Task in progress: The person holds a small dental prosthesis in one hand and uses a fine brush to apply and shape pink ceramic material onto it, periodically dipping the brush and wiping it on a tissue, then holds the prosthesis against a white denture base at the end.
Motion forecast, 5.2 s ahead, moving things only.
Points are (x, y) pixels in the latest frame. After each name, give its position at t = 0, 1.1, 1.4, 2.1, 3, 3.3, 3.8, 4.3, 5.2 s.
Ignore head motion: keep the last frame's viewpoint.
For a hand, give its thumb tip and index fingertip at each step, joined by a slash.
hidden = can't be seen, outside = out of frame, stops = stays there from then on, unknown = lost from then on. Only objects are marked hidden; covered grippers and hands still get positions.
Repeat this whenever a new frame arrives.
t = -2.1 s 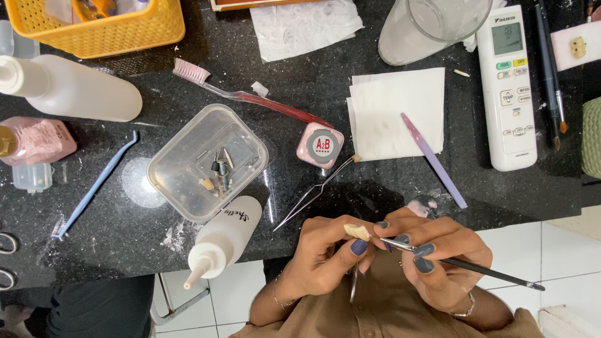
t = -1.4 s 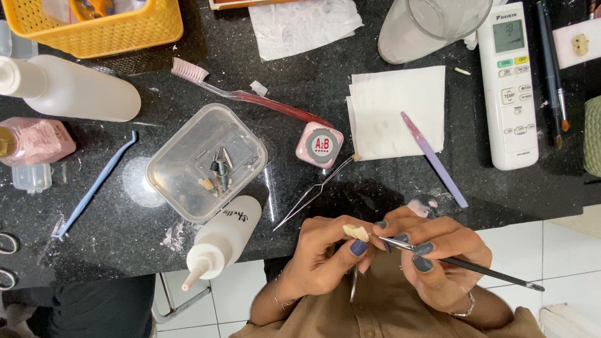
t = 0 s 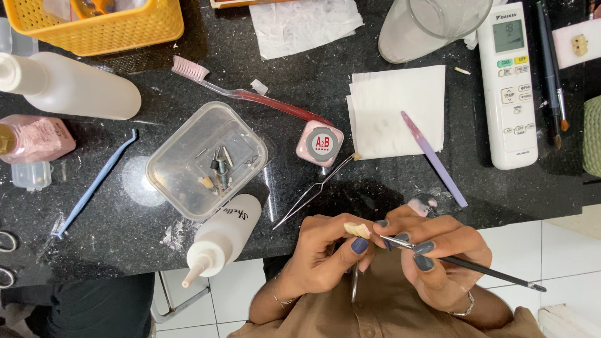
fine black-handled brush: (460, 263) (461, 262) (506, 241) (563, 189) (557, 175) (558, 170) (565, 178) (555, 172) (453, 253)
small ivory dental prosthesis on metal forceps: (357, 230) (357, 230) (352, 233) (333, 229) (333, 229) (337, 228) (337, 228) (340, 228) (355, 228)
left hand: (363, 240)/(379, 239) (363, 240)/(379, 236) (355, 244)/(369, 244) (350, 242)/(362, 243) (350, 241)/(363, 243) (353, 241)/(366, 241) (352, 242)/(363, 243) (355, 241)/(368, 244) (364, 236)/(382, 237)
right hand: (429, 256)/(429, 248) (429, 255)/(427, 248) (471, 226)/(468, 213) (479, 189)/(470, 204) (480, 183)/(471, 194) (490, 183)/(476, 193) (485, 182)/(471, 199) (495, 188)/(477, 200) (429, 253)/(424, 246)

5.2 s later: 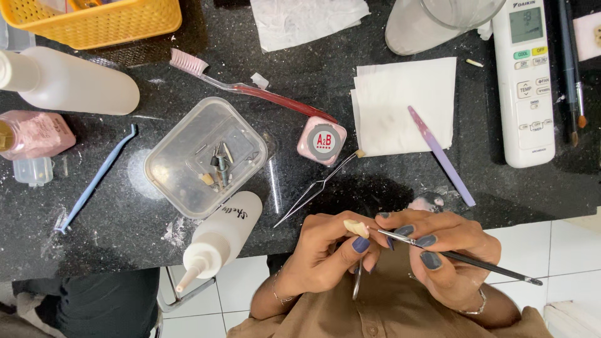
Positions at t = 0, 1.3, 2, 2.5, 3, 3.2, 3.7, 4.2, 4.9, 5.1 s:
fine black-handled brush: (457, 256) (461, 259) (467, 253) (467, 260) (470, 264) (474, 259) (527, 213) (534, 209) (550, 192) (552, 192)
small ivory dental prosthesis on metal forceps: (356, 228) (357, 233) (358, 234) (359, 234) (359, 234) (358, 233) (348, 217) stops
left hand: (365, 238)/(383, 238) (365, 241)/(382, 243) (367, 242)/(382, 245) (368, 243)/(382, 244) (367, 242)/(381, 243) (366, 241)/(381, 244) (356, 230)/(376, 233) stops
right hand: (432, 256)/(427, 248) (435, 260)/(427, 250) (446, 252)/(432, 246) (446, 258)/(432, 247) (446, 263)/(435, 250) (452, 254)/(445, 240) (501, 202)/(492, 185) (496, 195)/(491, 181) (513, 193)/(501, 198) (518, 190)/(504, 195)

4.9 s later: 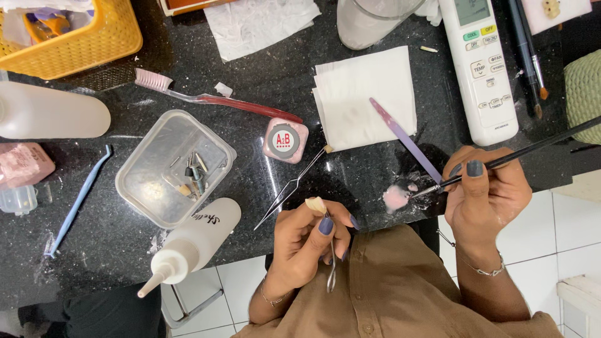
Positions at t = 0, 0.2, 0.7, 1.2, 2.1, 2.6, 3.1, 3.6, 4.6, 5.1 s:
fine black-handled brush: (507, 158) (510, 158) (511, 140) (496, 138) (438, 219) (432, 219) (430, 220) (432, 221) (433, 224) (438, 227)
right hand: (473, 163)/(466, 170) (478, 159)/(468, 167) (447, 160)/(446, 166) (440, 159)/(439, 166) (420, 220)/(420, 204) (415, 222)/(417, 208) (406, 221)/(413, 207) (407, 219)/(417, 205) (413, 221)/(418, 210) (417, 224)/(424, 213)

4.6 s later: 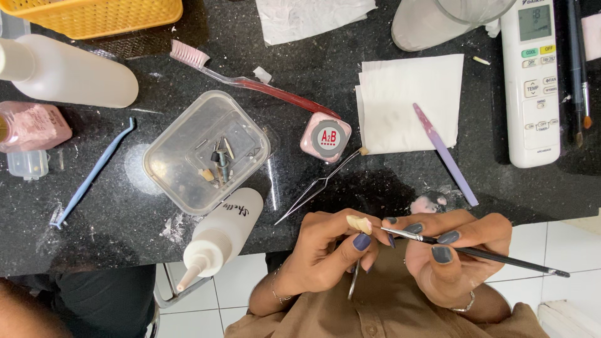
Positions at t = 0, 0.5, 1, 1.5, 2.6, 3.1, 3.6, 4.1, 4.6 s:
fine black-handled brush: (472, 252) (477, 256) (475, 255) (480, 258) (479, 260) (478, 260) (478, 259) (478, 259) (496, 247)
right hand: (452, 246)/(455, 235) (454, 250)/(462, 239) (452, 249)/(460, 238) (455, 249)/(463, 238) (455, 252)/(464, 239) (453, 251)/(463, 240) (454, 254)/(463, 242) (455, 252)/(465, 241) (474, 251)/(464, 229)

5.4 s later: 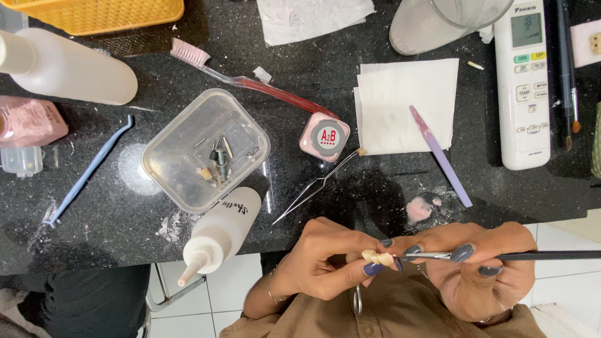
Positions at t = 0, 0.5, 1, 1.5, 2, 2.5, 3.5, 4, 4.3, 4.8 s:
fine black-handled brush: (507, 256) (508, 262) (510, 265) (546, 246) (560, 182) (551, 179) (501, 241) (476, 245) (478, 244) (480, 236)
small ivory dental prosthesis on metal forceps: (377, 258) (375, 261) (376, 263) (368, 257) (347, 239) (347, 239) (359, 239) (366, 243) stops
left hand: (372, 261)/(383, 253) (371, 264)/(381, 257) (371, 266)/(381, 256) (373, 262)/(384, 263) (359, 252)/(373, 247) (359, 252)/(370, 248) (370, 249)/(384, 252) (373, 252)/(386, 247) stops
right hand: (489, 257)/(460, 249) (486, 262)/(458, 254) (488, 267)/(460, 256) (517, 242)/(505, 226) (479, 196)/(476, 198) (468, 192)/(465, 195) (477, 247)/(457, 233) (457, 249)/(440, 240) (459, 245)/(439, 239) (465, 240)/(447, 237)

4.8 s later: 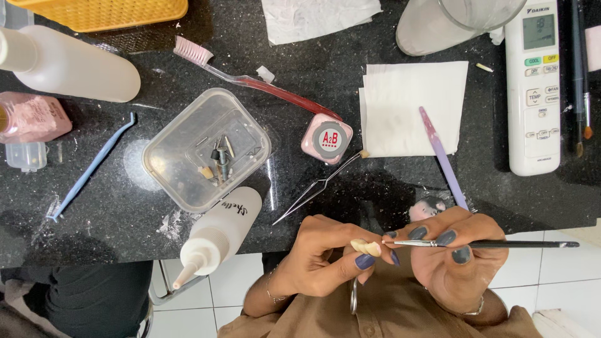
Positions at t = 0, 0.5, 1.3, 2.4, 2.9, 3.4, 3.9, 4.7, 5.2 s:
fine black-handled brush: (481, 243) (501, 248) (500, 253) (501, 251) (502, 254) (505, 254) (508, 250) (507, 277) (508, 286)
small ivory dental prosthesis on metal forceps: (365, 248) (371, 250) (372, 254) (374, 257) (375, 258) (373, 257) (376, 256) (375, 258) (373, 262)
left hand: (369, 254)/(386, 250) (370, 258)/(387, 255) (369, 260)/(386, 257) (370, 264)/(387, 259) (369, 265)/(388, 258) (370, 265)/(387, 261) (371, 263)/(389, 256) (372, 265)/(390, 256) (371, 268)/(388, 264)
right hand: (465, 247)/(446, 242) (485, 253)/(465, 237) (487, 254)/(461, 243) (492, 255)/(458, 247) (496, 258)/(461, 246) (490, 260)/(462, 248) (497, 252)/(472, 240) (504, 275)/(475, 259) (496, 283)/(468, 265)

